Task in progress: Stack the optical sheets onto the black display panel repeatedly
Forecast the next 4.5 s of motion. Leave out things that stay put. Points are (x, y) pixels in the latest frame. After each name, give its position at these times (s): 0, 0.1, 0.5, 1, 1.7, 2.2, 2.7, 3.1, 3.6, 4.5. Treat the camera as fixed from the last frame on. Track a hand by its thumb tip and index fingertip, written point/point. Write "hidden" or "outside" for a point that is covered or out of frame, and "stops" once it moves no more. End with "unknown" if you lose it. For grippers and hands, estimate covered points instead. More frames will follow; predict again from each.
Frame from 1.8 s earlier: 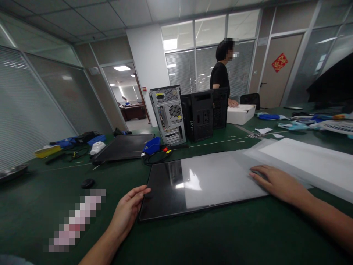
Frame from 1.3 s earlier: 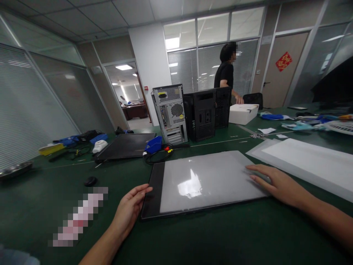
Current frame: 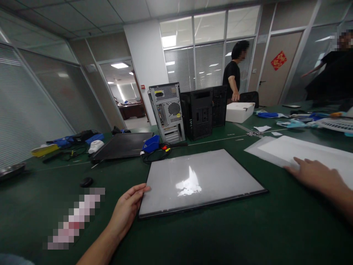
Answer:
frosted translucent sheet: (301, 163) (301, 163) (301, 164) (274, 160) (235, 172) (203, 178) (198, 179) stops
frosted translucent sheet: hidden hidden hidden hidden (301, 168) (301, 168) (301, 168) (301, 168) (292, 163) (247, 172)

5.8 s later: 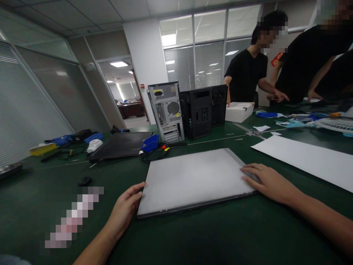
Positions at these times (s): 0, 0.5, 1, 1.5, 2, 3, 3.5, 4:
frosted translucent sheet: (201, 179) (197, 180) (193, 181) (193, 181) (193, 181) hidden hidden hidden
opaque white sheet: (307, 158) (307, 158) (276, 158) (252, 158) (244, 171) (200, 179) (196, 180) (195, 180)

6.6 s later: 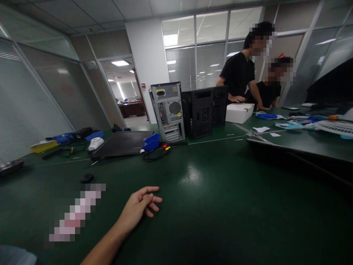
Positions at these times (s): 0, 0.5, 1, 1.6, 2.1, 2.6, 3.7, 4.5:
black display panel: hidden hidden (231, 186) (186, 183) stops
glossy translucent sheet: hidden hidden (280, 175) (280, 175) (280, 175) (280, 175) (292, 182) (273, 187)
left hand: (156, 192)/(159, 188) (156, 194)/(159, 189) (145, 183)/(151, 180) (145, 188)/(137, 176) (141, 189)/(138, 177) (141, 191)/(137, 178) (141, 192)/(138, 177) (143, 193)/(140, 177)

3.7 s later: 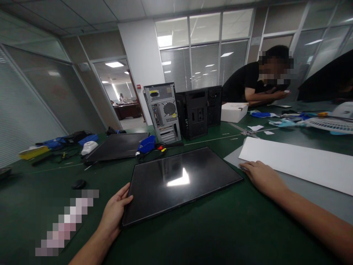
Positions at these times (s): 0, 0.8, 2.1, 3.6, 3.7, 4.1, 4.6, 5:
black display panel: (178, 182) (180, 183) (187, 186) (189, 188) (189, 189) (187, 188) (183, 187) (183, 187)
glossy translucent sheet: (284, 180) (264, 188) (199, 191) (188, 189) (188, 189) (186, 188) (182, 187) (181, 187)
left hand: (134, 198)/(131, 182) (135, 199)/(133, 182) (142, 195)/(139, 183) (139, 198)/(143, 187) (139, 198)/(143, 187) (137, 195)/(141, 187) stops
right hand: (244, 170)/(240, 166) (233, 191)/(218, 182) (220, 209)/(208, 190) unknown

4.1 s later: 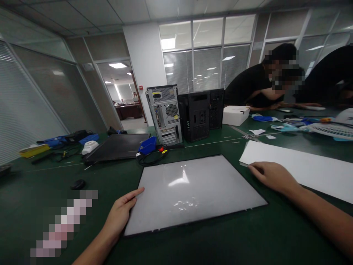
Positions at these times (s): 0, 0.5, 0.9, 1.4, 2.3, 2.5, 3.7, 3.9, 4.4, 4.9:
opaque white sheet: (298, 166) (298, 166) (298, 166) (304, 168) (257, 178) (245, 182) (193, 198) (191, 194) (186, 190) (184, 191)
left hand: (139, 198)/(143, 190) (137, 198)/(141, 188) (137, 198)/(141, 189) (137, 198)/(142, 190) (136, 198)/(140, 186) (136, 199)/(140, 186) (136, 198)/(140, 186) (138, 199)/(140, 186) stops
right hand: (250, 170)/(249, 168) (244, 173)/(240, 164) (260, 169)/(263, 158) (262, 166)/(263, 166) (245, 175)/(246, 168) (241, 178)/(240, 171) (236, 186)/(229, 179) (233, 189)/(226, 182) (232, 195)/(222, 179) (240, 212)/(223, 181)

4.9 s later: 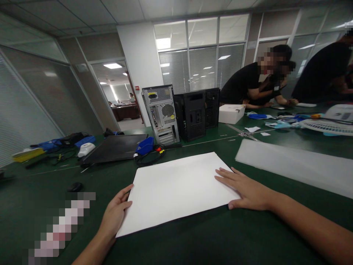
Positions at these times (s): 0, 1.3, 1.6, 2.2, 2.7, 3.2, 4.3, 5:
frosted translucent sheet: (296, 166) (298, 176) (289, 175) (250, 176) (223, 185) (196, 191) (182, 189) (182, 189)
left hand: (135, 202)/(134, 185) (133, 204)/(134, 186) (133, 204)/(134, 186) (133, 199)/(135, 187) (135, 199)/(137, 188) (136, 197)/(137, 188) (136, 198)/(138, 187) (138, 196)/(138, 187)
right hand: (232, 207)/(217, 178) (253, 165)/(253, 166) (245, 165)/(247, 166) (229, 195)/(218, 178) (231, 179)/(223, 166) (232, 172)/(227, 165) (227, 196)/(216, 179) (228, 207)/(213, 185)

